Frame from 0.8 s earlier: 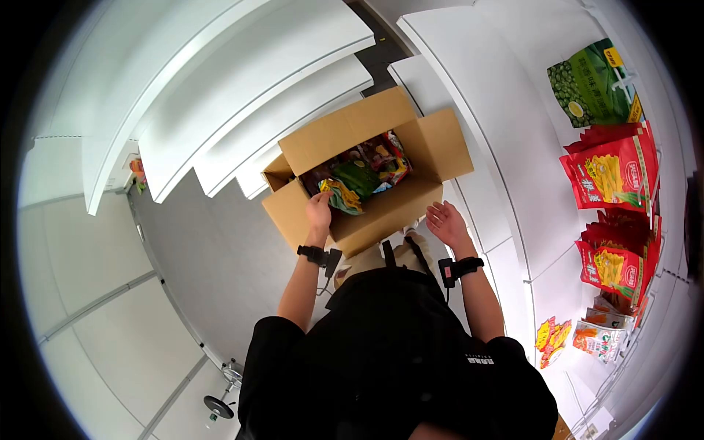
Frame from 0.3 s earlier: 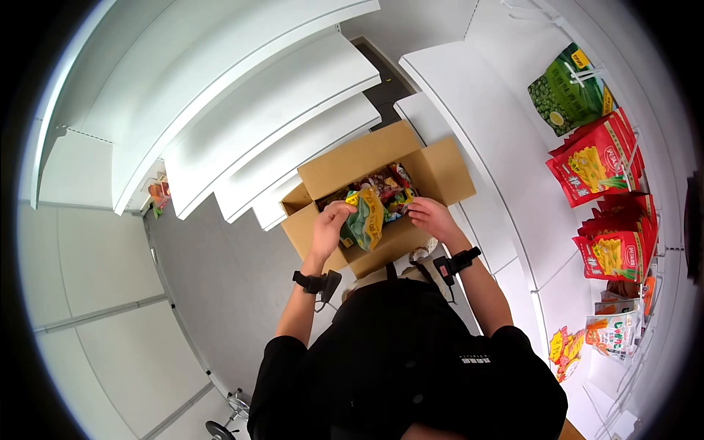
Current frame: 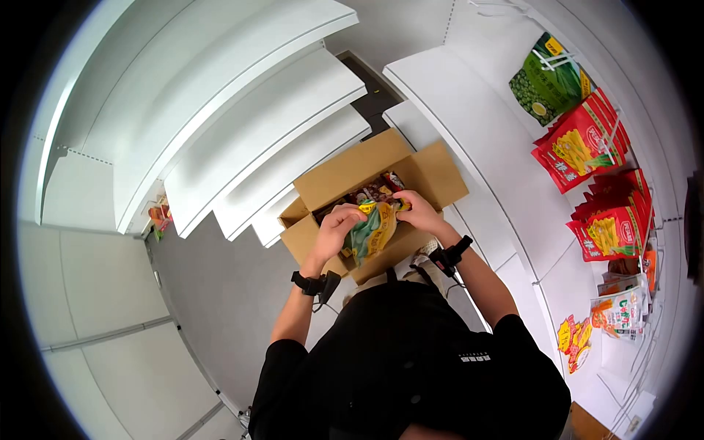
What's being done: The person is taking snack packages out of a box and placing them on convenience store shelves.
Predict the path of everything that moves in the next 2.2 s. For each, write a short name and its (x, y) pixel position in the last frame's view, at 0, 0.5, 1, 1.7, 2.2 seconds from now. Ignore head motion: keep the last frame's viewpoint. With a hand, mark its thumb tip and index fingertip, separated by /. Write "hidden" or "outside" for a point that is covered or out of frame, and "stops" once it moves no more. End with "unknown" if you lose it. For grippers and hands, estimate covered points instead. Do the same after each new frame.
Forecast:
yellow and green broad bean snack bag: (372, 229) (380, 232) (393, 200) (411, 169) (423, 166)
left hand: (357, 220)/(364, 221) (374, 219)/(380, 222) (351, 198)/(346, 177) (376, 204)/(376, 187) (391, 202)/(395, 194)
right hand: (398, 215)/(395, 199) (398, 220)/(396, 216) (423, 200)/(419, 203) (450, 174)/(438, 167) (449, 181)/(443, 168)

